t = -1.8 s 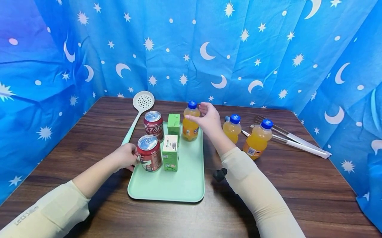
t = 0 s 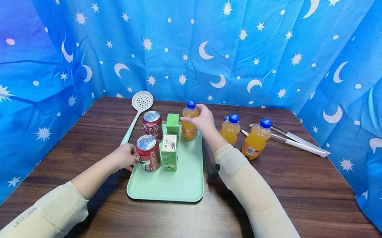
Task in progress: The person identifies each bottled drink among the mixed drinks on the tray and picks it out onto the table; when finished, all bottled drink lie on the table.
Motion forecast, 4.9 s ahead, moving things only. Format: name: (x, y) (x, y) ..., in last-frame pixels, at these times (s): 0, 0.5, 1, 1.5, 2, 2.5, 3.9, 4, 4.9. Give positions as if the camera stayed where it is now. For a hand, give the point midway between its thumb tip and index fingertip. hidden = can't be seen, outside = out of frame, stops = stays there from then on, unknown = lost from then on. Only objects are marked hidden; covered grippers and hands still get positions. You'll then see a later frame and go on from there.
orange drink bottle with blue cap: (190, 122) (190, 122) (190, 123) (190, 122) (190, 124) (191, 127) (194, 138) (194, 140) (194, 148)
right hand: (192, 110) (192, 111) (192, 111) (192, 111) (192, 112) (193, 115) (194, 128) (194, 129) (193, 138)

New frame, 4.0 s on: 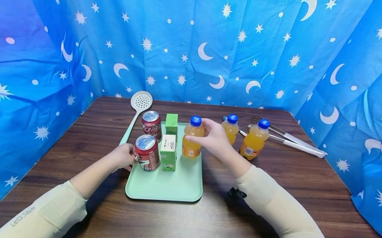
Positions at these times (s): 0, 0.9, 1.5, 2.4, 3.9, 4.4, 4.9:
orange drink bottle with blue cap: (193, 139) (193, 147) (189, 155) (195, 157) (215, 160) (219, 164) (222, 165)
right hand: (193, 129) (192, 138) (188, 145) (195, 148) (217, 149) (221, 153) (224, 153)

